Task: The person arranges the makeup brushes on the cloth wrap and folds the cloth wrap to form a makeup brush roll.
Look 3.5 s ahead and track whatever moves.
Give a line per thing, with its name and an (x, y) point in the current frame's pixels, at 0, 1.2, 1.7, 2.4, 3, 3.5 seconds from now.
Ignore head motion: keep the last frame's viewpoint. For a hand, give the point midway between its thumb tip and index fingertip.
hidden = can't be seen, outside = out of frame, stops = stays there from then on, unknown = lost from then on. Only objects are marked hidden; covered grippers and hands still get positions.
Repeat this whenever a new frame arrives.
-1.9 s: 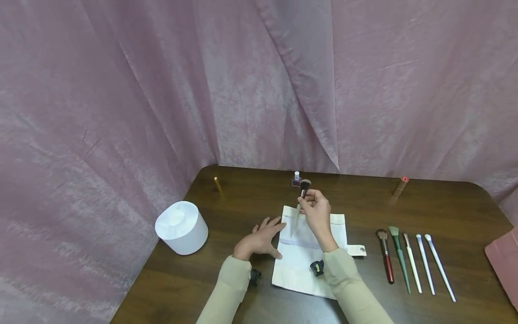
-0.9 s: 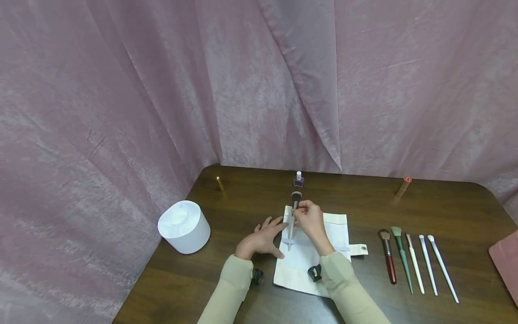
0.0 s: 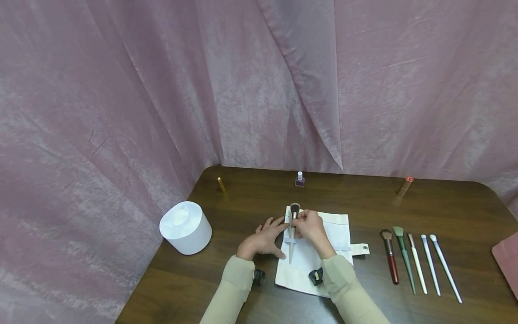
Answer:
beige-handled makeup brush: (292, 234) (292, 243) stops
right hand: (292, 221) (293, 233) (294, 236) (295, 237) (294, 238) (302, 228)

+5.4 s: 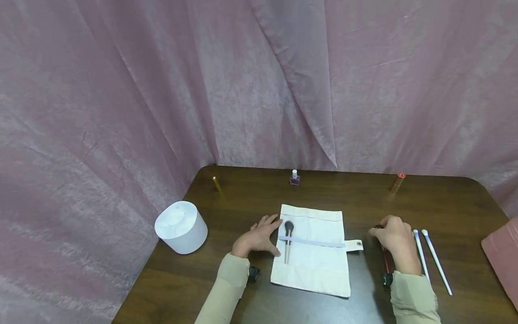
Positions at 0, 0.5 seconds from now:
right hand: (373, 228) (380, 238)

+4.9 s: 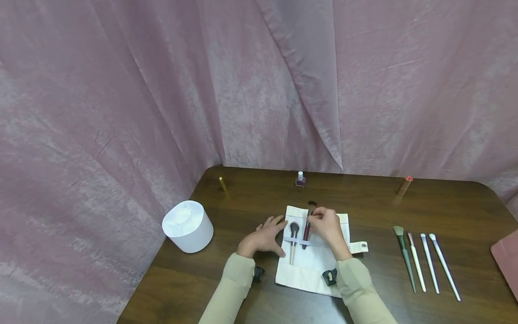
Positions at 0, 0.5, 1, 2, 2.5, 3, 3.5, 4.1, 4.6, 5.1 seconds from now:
red-handled makeup brush: (308, 223) (307, 234) (307, 237) (305, 245) stops
right hand: (308, 217) (307, 225) (305, 226) (307, 234) (306, 236) (306, 236) (306, 236) (308, 235) (323, 217) (344, 212)

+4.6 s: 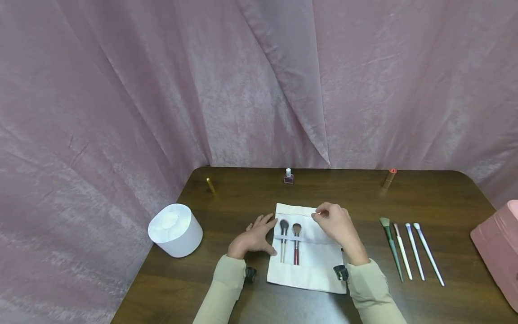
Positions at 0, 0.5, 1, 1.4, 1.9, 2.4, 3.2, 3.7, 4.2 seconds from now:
green makeup brush: (393, 248) (393, 248) (393, 248) (393, 248) (391, 246) (388, 246) (382, 236) (375, 227) (362, 218)
right hand: (312, 214) (332, 207) (362, 215) (379, 222) (382, 231) (383, 233) (375, 229) (365, 218) (355, 208)

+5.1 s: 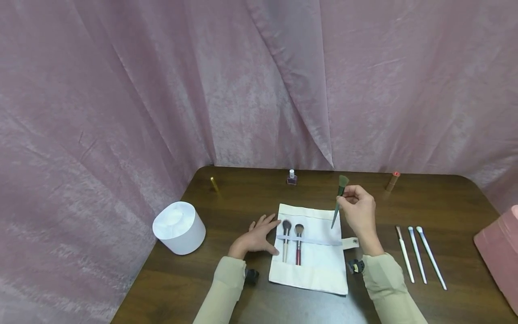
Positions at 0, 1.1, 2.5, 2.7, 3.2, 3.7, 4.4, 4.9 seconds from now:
green makeup brush: hidden (319, 212) (311, 230) (311, 232) (311, 239) (311, 243) stops

